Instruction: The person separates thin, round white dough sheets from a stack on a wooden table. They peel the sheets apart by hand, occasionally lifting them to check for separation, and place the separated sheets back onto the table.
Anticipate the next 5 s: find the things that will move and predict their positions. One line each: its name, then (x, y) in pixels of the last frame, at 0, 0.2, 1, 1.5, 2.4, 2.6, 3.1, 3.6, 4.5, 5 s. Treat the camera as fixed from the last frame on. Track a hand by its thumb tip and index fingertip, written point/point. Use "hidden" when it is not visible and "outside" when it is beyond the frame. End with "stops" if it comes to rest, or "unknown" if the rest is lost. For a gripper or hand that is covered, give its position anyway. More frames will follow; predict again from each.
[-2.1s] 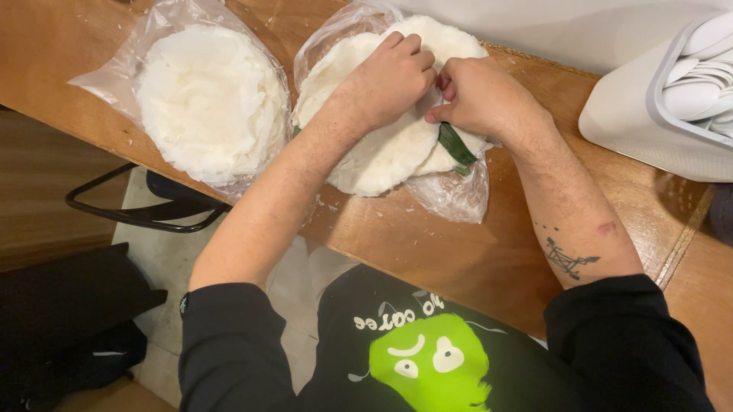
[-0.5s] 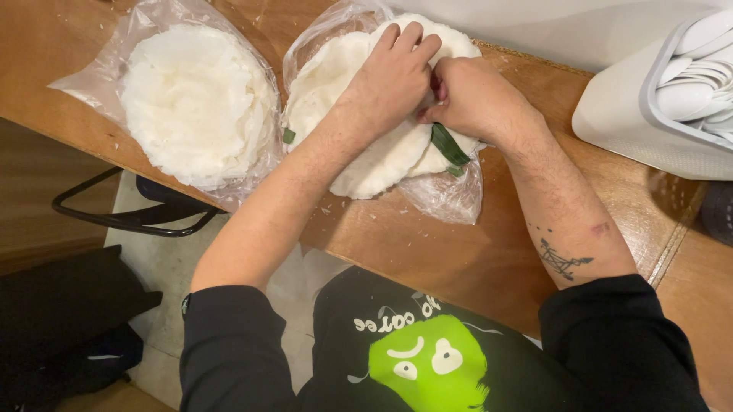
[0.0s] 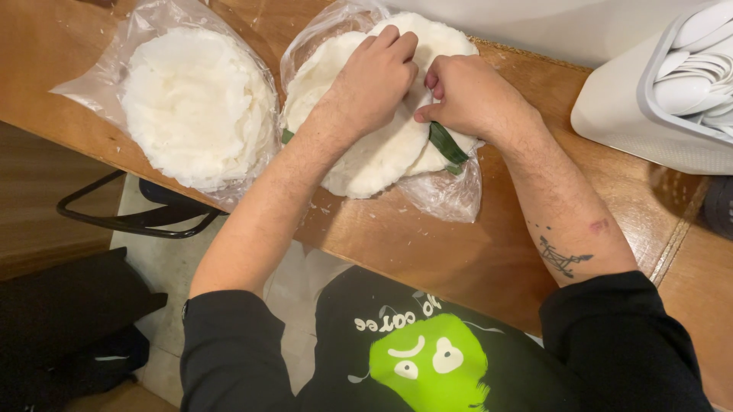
stack of round white dough sheets: (357, 117) (357, 117) (357, 117) (357, 117) (359, 115) (360, 113) (367, 107) (372, 82) (394, 79) (397, 79)
thin white dough sheet: hidden hidden hidden hidden hidden hidden (335, 91) (326, 92) (346, 106) (347, 110)
left hand: (389, 85)/(398, 85) (391, 87)/(403, 75) (405, 87)/(405, 89) (409, 87)/(405, 82) (406, 78)/(395, 79) (388, 84)/(384, 81) (315, 77)/(321, 79) (275, 79)/(289, 94) (284, 120)/(273, 109) (278, 77)/(280, 96)
right hand: (419, 121)/(434, 99) (419, 120)/(433, 95) (439, 107)/(439, 103) (420, 118)/(435, 96) (410, 107)/(432, 84) (400, 101)/(415, 64) (383, 87)/(381, 77) (397, 60)/(397, 44) (436, 49)/(432, 32) (434, 54)/(439, 42)

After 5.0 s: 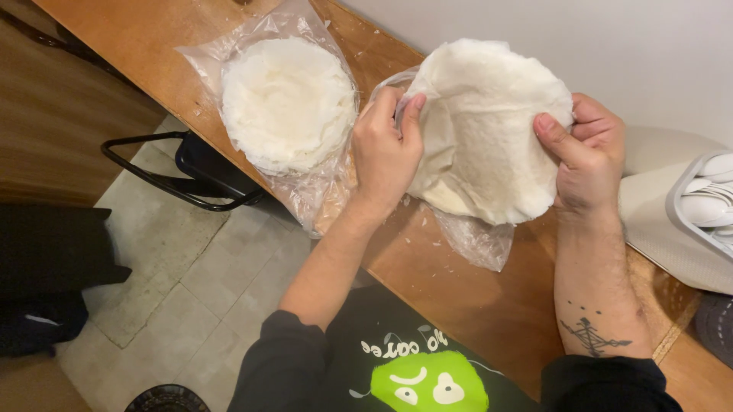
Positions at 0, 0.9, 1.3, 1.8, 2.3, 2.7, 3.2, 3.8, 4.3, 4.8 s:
stack of round white dough sheets: (488, 130) (481, 131) (488, 126) (506, 124) (513, 115) (514, 124) (522, 127) (521, 136) (544, 133) (544, 131)
thin white dough sheet: (456, 137) (452, 135) (451, 133) (456, 135) (447, 139) (435, 153) (422, 159) (446, 164) (449, 168) (443, 166)
left hand: (416, 97)/(405, 112) (415, 94)/(414, 101) (406, 98)/(409, 109) (422, 113)/(416, 116) (396, 124)/(379, 137) (373, 149)/(367, 155) (354, 163)/(346, 172) (462, 181)/(424, 108) (438, 173)/(382, 170) (423, 174)/(375, 181)
right hand: (536, 119)/(538, 113) (528, 122)/(536, 114) (541, 117)/(543, 105) (567, 108)/(567, 98) (584, 100)/(581, 76) (583, 97)/(576, 79) (595, 102)/(588, 78) (581, 117)/(577, 89) (618, 102)/(616, 92) (618, 103)/(615, 89)

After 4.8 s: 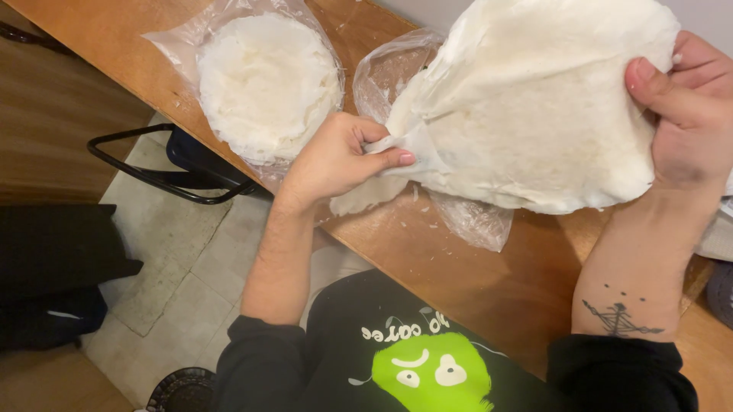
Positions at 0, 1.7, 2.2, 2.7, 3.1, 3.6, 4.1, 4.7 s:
stack of round white dough sheets: (545, 101) hidden hidden (583, 78) (571, 86) (537, 91) (455, 123) (449, 109)
thin white dough sheet: (435, 147) (273, 84) (278, 85) (279, 86) (277, 86) stops
left hand: (415, 157)/(363, 168) (315, 128)/(317, 109) (248, 57)/(240, 51) (271, 62)/(257, 63) (249, 49)/(215, 20) (320, 89)/(298, 44) (354, 87)/(332, 53) (408, 101)/(412, 94)

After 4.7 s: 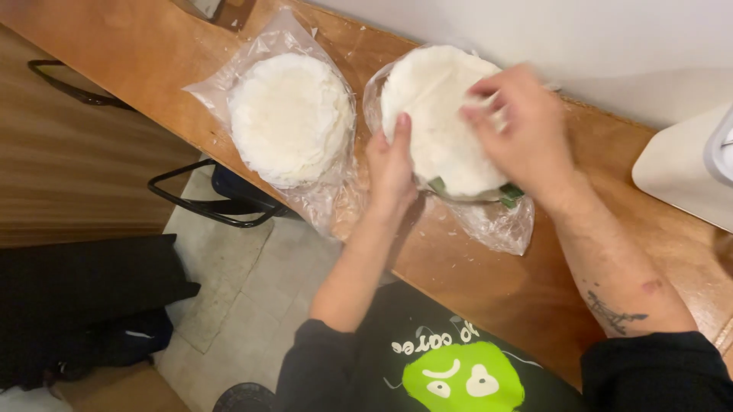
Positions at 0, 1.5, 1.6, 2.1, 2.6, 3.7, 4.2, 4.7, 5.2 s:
stack of round white dough sheets: (447, 120) (462, 132) (462, 132) (460, 134) (437, 143) (420, 163) (420, 169) (425, 166) (414, 172)
thin white dough sheet: hidden hidden hidden hidden (428, 142) (429, 156) (433, 160) (437, 153) (441, 150)
left hand: (405, 118)/(411, 111) (405, 165)/(417, 157) (418, 166)/(419, 155) (414, 174)/(415, 170) (402, 164)/(383, 144) (397, 168)/(400, 143) (405, 170)/(407, 173) (399, 173)/(393, 159) (373, 151)/(383, 133)
right hand: (466, 109)/(474, 94) (418, 170)/(423, 168) (421, 166)/(429, 168) (403, 167)/(430, 154) (415, 155)/(431, 166) (422, 130)/(431, 140) (406, 150)/(422, 129) (452, 124)/(462, 135) (467, 108)/(475, 122)

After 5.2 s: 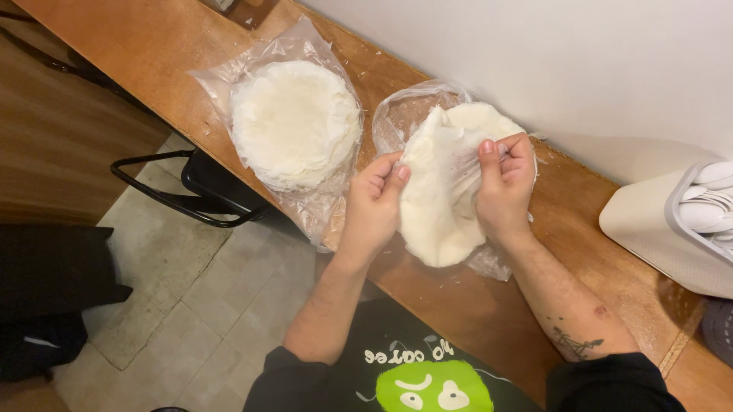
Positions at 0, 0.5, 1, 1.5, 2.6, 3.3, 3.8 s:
stack of round white dough sheets: (438, 190) (448, 196) (441, 194) (427, 203) (440, 200) (435, 196) (430, 202)
thin white dough sheet: (460, 174) (459, 189) (461, 176) (438, 190) (454, 192) (454, 183) (462, 181)
left hand: (401, 165)/(413, 150) (426, 188)/(439, 170) (396, 185)/(407, 172) (406, 180)/(415, 186) (422, 201)/(435, 183) (416, 199)/(406, 160) (412, 180)/(418, 170)
right hand: (491, 140)/(496, 153) (433, 182)/(465, 140) (481, 142)/(478, 153) (445, 176)/(454, 176) (460, 158)/(465, 178) (466, 163)/(476, 181) (499, 142)/(496, 167)

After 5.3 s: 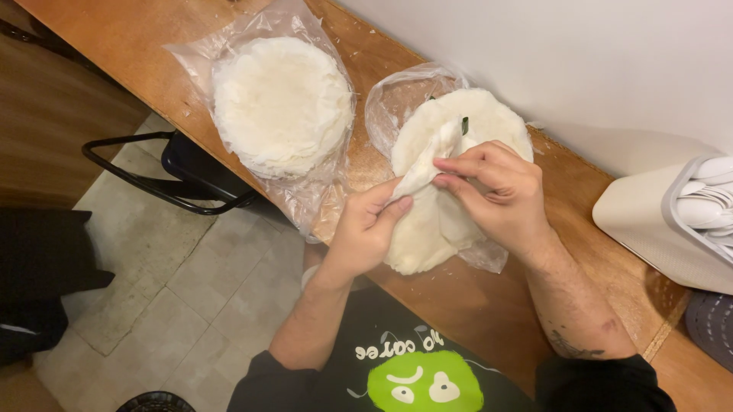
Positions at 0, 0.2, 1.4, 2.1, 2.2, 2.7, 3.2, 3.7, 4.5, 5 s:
thin white dough sheet: (451, 199) (447, 197) (450, 188) (443, 192) (443, 194) (440, 197) (444, 187) (459, 177) (447, 180) (443, 179)
left hand: (410, 194)/(422, 172) (410, 200)/(426, 177) (406, 191)/(420, 172) (394, 195)/(402, 178) (396, 194)/(404, 176) (402, 198)/(416, 180) (397, 195)/(410, 179) (399, 190)/(411, 175) (409, 178)/(418, 142) (402, 177)/(415, 144)
right hand: (433, 176)/(436, 162) (443, 168)/(440, 163) (424, 190)/(456, 157) (452, 159)/(464, 172) (435, 170)/(449, 150) (436, 174)/(443, 161) (459, 156)/(468, 156) (485, 133)/(489, 140) (415, 191)/(452, 135) (445, 169)/(461, 174)

